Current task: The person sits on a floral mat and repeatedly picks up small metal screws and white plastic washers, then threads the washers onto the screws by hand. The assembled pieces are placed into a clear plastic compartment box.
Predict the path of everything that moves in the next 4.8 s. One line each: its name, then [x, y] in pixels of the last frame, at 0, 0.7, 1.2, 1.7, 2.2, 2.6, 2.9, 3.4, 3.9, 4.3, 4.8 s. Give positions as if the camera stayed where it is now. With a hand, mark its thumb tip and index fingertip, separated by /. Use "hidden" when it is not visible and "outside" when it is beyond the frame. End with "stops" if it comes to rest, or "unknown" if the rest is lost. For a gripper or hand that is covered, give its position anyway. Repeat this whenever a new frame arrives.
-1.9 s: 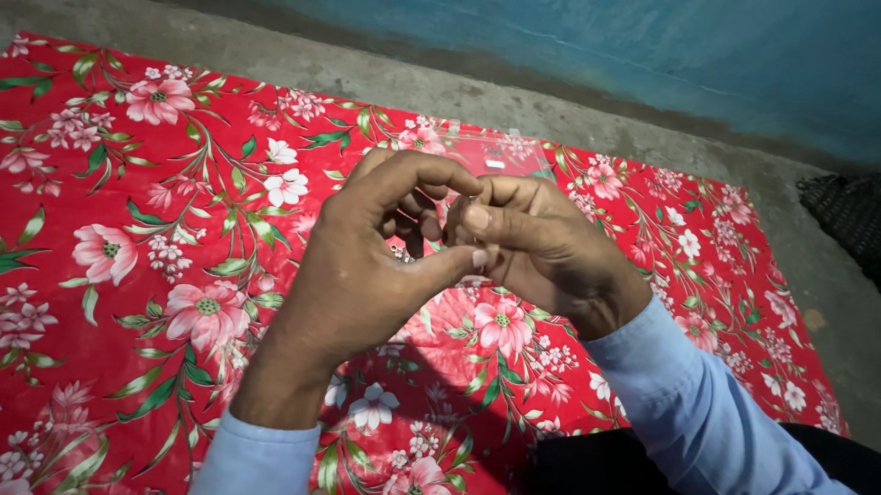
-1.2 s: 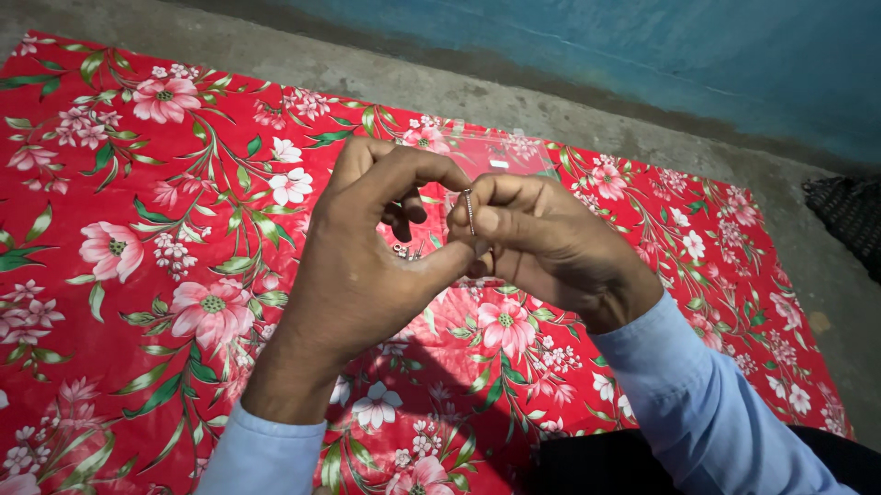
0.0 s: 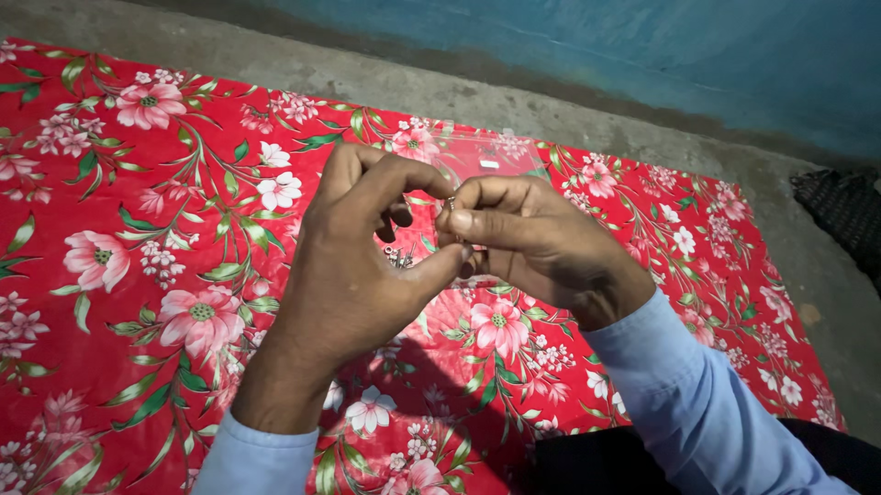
small silver flat-head screw: [452, 208] [447, 206] [446, 206] [477, 216] [569, 188] hidden hidden hidden hidden hidden hidden
left hand: [457, 248]/[442, 188] [426, 211]/[420, 192] [430, 218]/[426, 209] [431, 216]/[422, 222] [435, 227]/[429, 227] [432, 235]/[427, 235] [429, 232]/[425, 234] [403, 217]/[403, 212] [388, 195]/[369, 209] [374, 173]/[362, 204] [368, 166]/[359, 198]
right hand: [463, 217]/[452, 223] [456, 221]/[445, 202] [452, 222]/[443, 207] [481, 234]/[479, 220] [582, 197]/[572, 199] [580, 217]/[583, 224] [575, 231]/[584, 238] [555, 200]/[547, 201] [488, 232]/[470, 227] [426, 317]/[406, 282] [399, 333]/[350, 301]

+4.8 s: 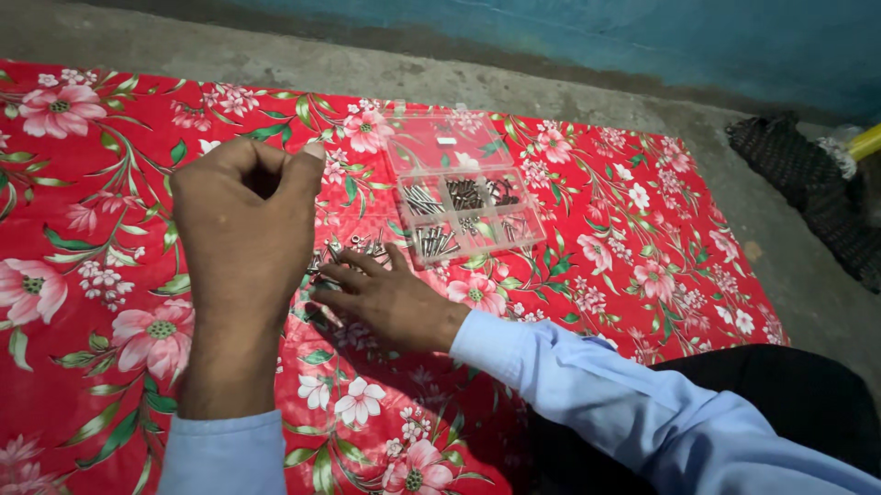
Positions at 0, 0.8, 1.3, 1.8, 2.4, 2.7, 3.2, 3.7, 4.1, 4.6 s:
left hand: [309, 149]/[304, 185] [312, 150]/[307, 183] [312, 155]/[307, 186] [313, 158]/[310, 187] [314, 162]/[308, 189] [312, 162]/[307, 191] [313, 165]/[311, 184] [336, 170]/[327, 162] [353, 179]/[346, 170] [365, 194]/[363, 183]
right hand: [367, 320]/[313, 294] [392, 283]/[371, 266] [377, 266]/[350, 239] [357, 262]/[340, 247] [342, 252]/[345, 244] [344, 250]/[340, 240] [349, 237]/[347, 227] [354, 188]/[342, 167] [377, 191]/[366, 157] [390, 192]/[381, 176]

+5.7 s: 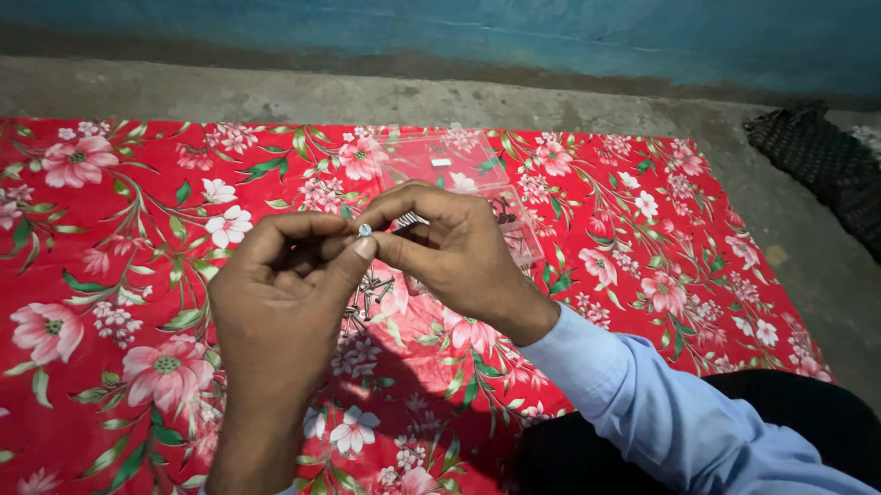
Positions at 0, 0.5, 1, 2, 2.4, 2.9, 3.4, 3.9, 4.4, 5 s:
left hand: [360, 247]/[336, 223] [359, 242]/[345, 217] [355, 243]/[345, 222] [357, 241]/[352, 233] [356, 245]/[351, 235] [344, 251]/[346, 248] [335, 244]/[344, 234] [359, 232]/[355, 243] [334, 227]/[344, 229] [379, 263]/[355, 189]
right hand: [373, 240]/[361, 225] [377, 235]/[361, 220] [373, 241]/[361, 225] [376, 240]/[365, 223] [377, 243]/[368, 227] [370, 247]/[361, 233] [371, 245]/[359, 230] [376, 245]/[365, 233] [378, 239]/[370, 223] [390, 230]/[376, 193]

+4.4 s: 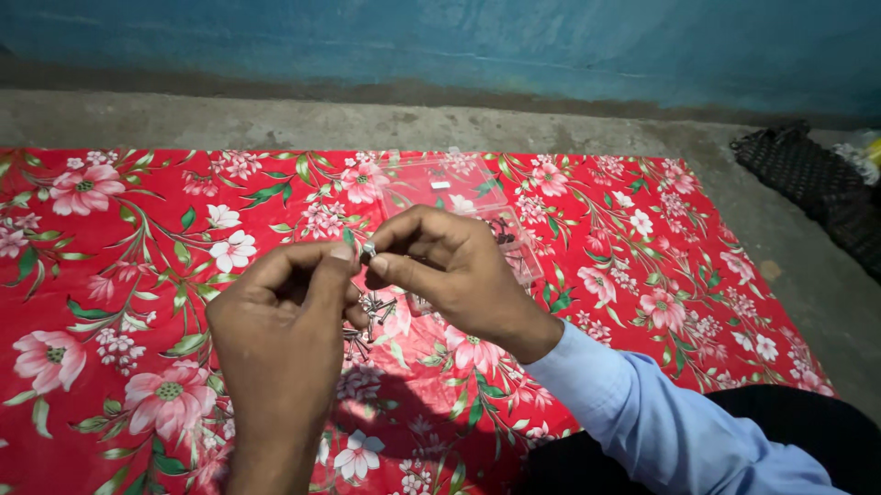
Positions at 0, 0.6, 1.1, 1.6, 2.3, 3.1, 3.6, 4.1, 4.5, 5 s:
small silver flat-head screw: [369, 250] [374, 248] [375, 255] [378, 255] [378, 257] [381, 270] [377, 262] stops
left hand: [340, 252]/[350, 253] [384, 286]/[361, 216] [384, 283]/[356, 224] [396, 290]/[366, 238] [394, 287]/[368, 239] [391, 288]/[365, 241] [394, 287]/[363, 238] [391, 287]/[363, 235] [387, 287]/[361, 234] [390, 287]/[368, 238]
right hand: [382, 262]/[375, 247] [394, 254]/[380, 218] [395, 250]/[374, 228] [393, 260]/[387, 263] [392, 259]/[382, 257] [398, 257]/[381, 259] [392, 257]/[378, 257] stops

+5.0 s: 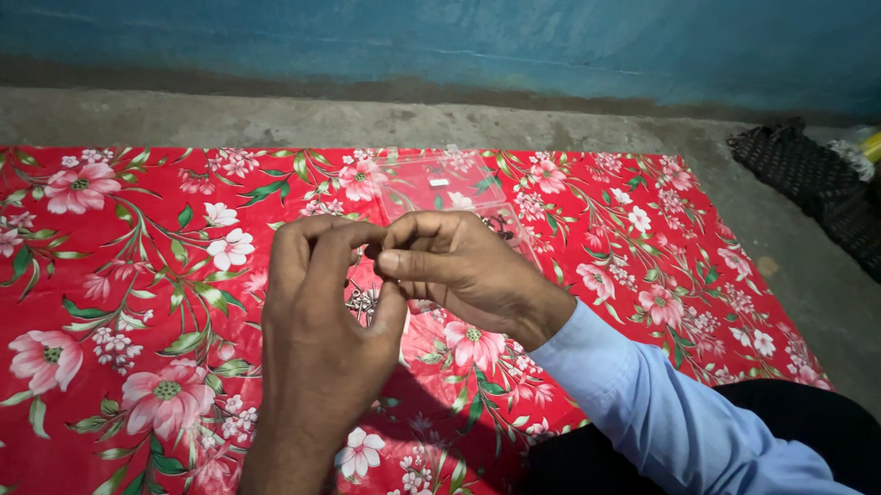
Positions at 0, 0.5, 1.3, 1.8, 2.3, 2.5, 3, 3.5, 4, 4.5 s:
left hand: [395, 281]/[374, 232] [376, 259]/[361, 241] [377, 260]/[357, 232] [363, 263]/[339, 239] [345, 259]/[328, 243] [339, 254]/[338, 239] [402, 283]/[384, 217] [412, 288]/[388, 222] [407, 289]/[385, 235] [404, 284]/[383, 233]
right hand: [393, 254]/[384, 251] [390, 262]/[376, 244] [392, 262]/[381, 247] [386, 273]/[377, 255] [388, 275]/[378, 260] [395, 257]/[383, 237] [414, 246]/[389, 199] [417, 246]/[387, 200] [407, 257]/[381, 204] [406, 260]/[381, 205]

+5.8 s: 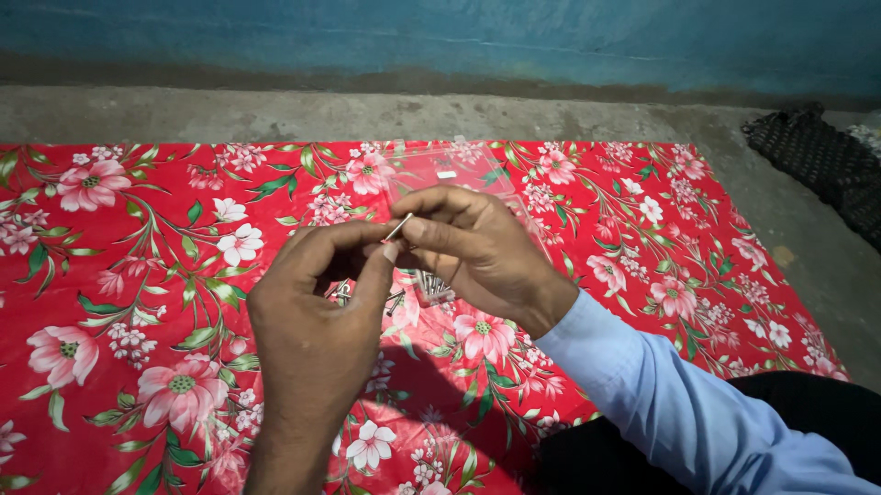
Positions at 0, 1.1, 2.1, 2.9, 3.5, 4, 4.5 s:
small silver flat-head screw: [398, 228] [396, 236] [391, 247] [395, 231] [508, 151] hidden hidden
left hand: [387, 248]/[380, 228] [384, 250]/[375, 234] [391, 253]/[374, 248] [393, 252]/[378, 246] [390, 261]/[382, 257] [375, 259]/[368, 258] [330, 257]/[321, 250]
right hand: [421, 223]/[400, 210] [405, 244]/[401, 225] [402, 249]/[385, 205] [407, 241]/[397, 192] [522, 141]/[502, 128] [541, 213]/[539, 213] [533, 206]/[532, 203]

